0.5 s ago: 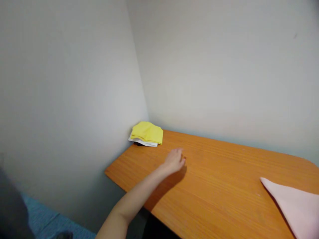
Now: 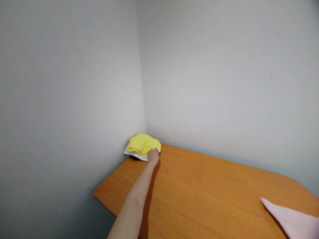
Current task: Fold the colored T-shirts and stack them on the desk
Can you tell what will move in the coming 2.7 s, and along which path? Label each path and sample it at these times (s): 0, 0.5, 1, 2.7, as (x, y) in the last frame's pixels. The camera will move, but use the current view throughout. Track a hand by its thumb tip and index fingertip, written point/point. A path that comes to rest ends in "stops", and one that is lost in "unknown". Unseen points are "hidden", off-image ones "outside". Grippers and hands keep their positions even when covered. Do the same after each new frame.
yellow T-shirt: (144, 143) (200, 215) (194, 218) hidden
left hand: (163, 151)/(160, 148) (178, 221)/(182, 230) (195, 212)/(193, 223) (165, 53)/(156, 68)

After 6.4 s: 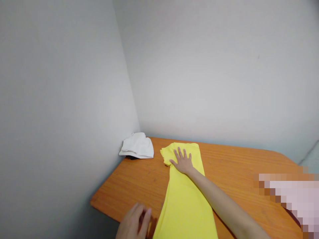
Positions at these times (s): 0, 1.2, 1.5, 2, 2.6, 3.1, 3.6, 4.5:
yellow T-shirt: (185, 196) (191, 197) (196, 195) (199, 219) stops
left hand: (150, 200)/(150, 210) (183, 152)/(181, 150) (189, 165)/(186, 157) (186, 183)/(182, 169) (190, 181)/(180, 167) (186, 178)/(180, 165) outside (176, 180)/(172, 190)
right hand: (171, 160)/(175, 150) (174, 183)/(175, 167) outside/(167, 213) (190, 206)/(184, 181) (173, 155)/(172, 148) (206, 210)/(200, 187) outside (223, 216)/(231, 221)

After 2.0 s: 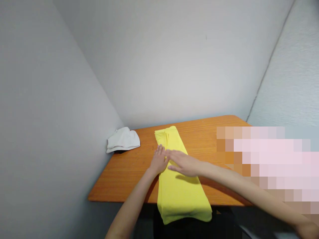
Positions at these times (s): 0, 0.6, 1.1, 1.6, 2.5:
left hand: (168, 157)/(164, 148) (170, 155)/(162, 147) (166, 153)/(162, 145) (153, 208)/(167, 201) (157, 156)/(156, 165)
right hand: (168, 169)/(163, 155) (156, 139)/(155, 133) (183, 170)/(179, 156) (211, 201)/(196, 195) (191, 167)/(197, 169)

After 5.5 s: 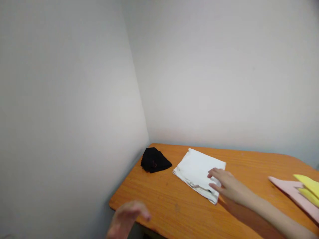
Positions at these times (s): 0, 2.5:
white T-shirt: (199, 173) (241, 200)

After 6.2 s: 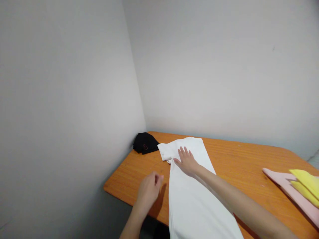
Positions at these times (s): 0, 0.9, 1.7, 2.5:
white T-shirt: (194, 193) (193, 190) (201, 197) (221, 222)
left hand: (162, 178)/(160, 184) (181, 140)/(178, 139) (171, 172)/(175, 165) (176, 230)/(174, 235)
right hand: (176, 160)/(180, 151) (170, 168)/(178, 157) outside outside

